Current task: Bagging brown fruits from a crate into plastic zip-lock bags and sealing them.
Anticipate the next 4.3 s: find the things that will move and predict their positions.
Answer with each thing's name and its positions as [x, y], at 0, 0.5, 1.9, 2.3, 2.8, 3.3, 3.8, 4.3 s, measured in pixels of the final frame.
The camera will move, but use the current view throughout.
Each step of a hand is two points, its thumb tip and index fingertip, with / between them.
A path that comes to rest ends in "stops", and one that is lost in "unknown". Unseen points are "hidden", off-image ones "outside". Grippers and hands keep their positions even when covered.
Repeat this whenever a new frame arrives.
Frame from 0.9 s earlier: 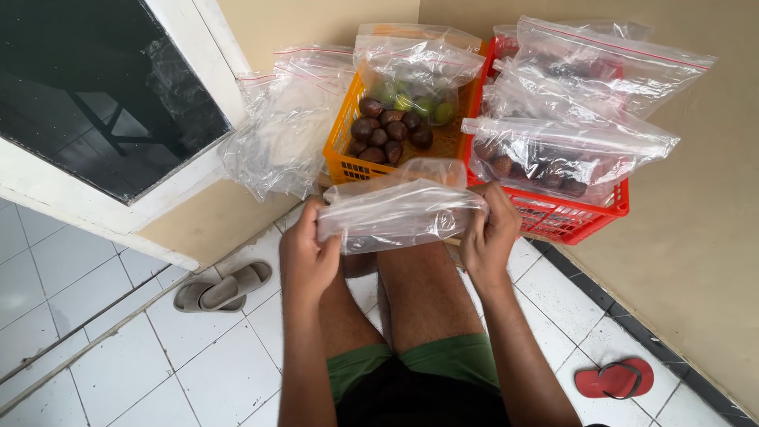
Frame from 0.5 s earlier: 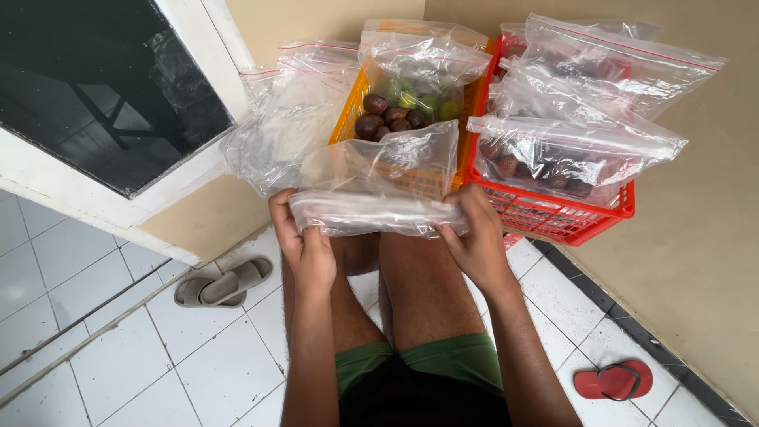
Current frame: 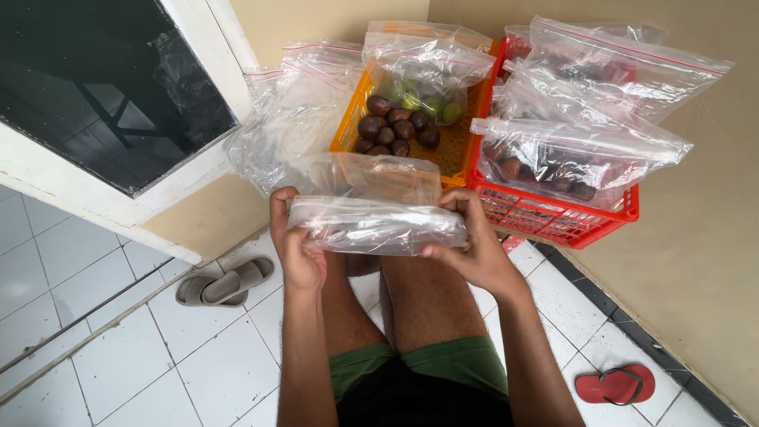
empty clear zip-lock bag: [376, 211] [413, 223] [393, 209] [389, 222] [382, 218] [380, 217] [384, 208] [391, 207]
left hand: [302, 222]/[296, 196] [348, 240]/[356, 257] [328, 230]/[318, 206] [305, 205]/[322, 227] [295, 200]/[312, 225] [293, 199]/[307, 222] [359, 243]/[325, 218] [368, 240]/[333, 216]
right hand: [427, 239]/[443, 208] [489, 192]/[474, 204] [469, 209]/[471, 196] [445, 240]/[445, 236] [440, 242]/[443, 232] [445, 236]/[447, 213] [437, 220]/[445, 195] [454, 210]/[458, 191]

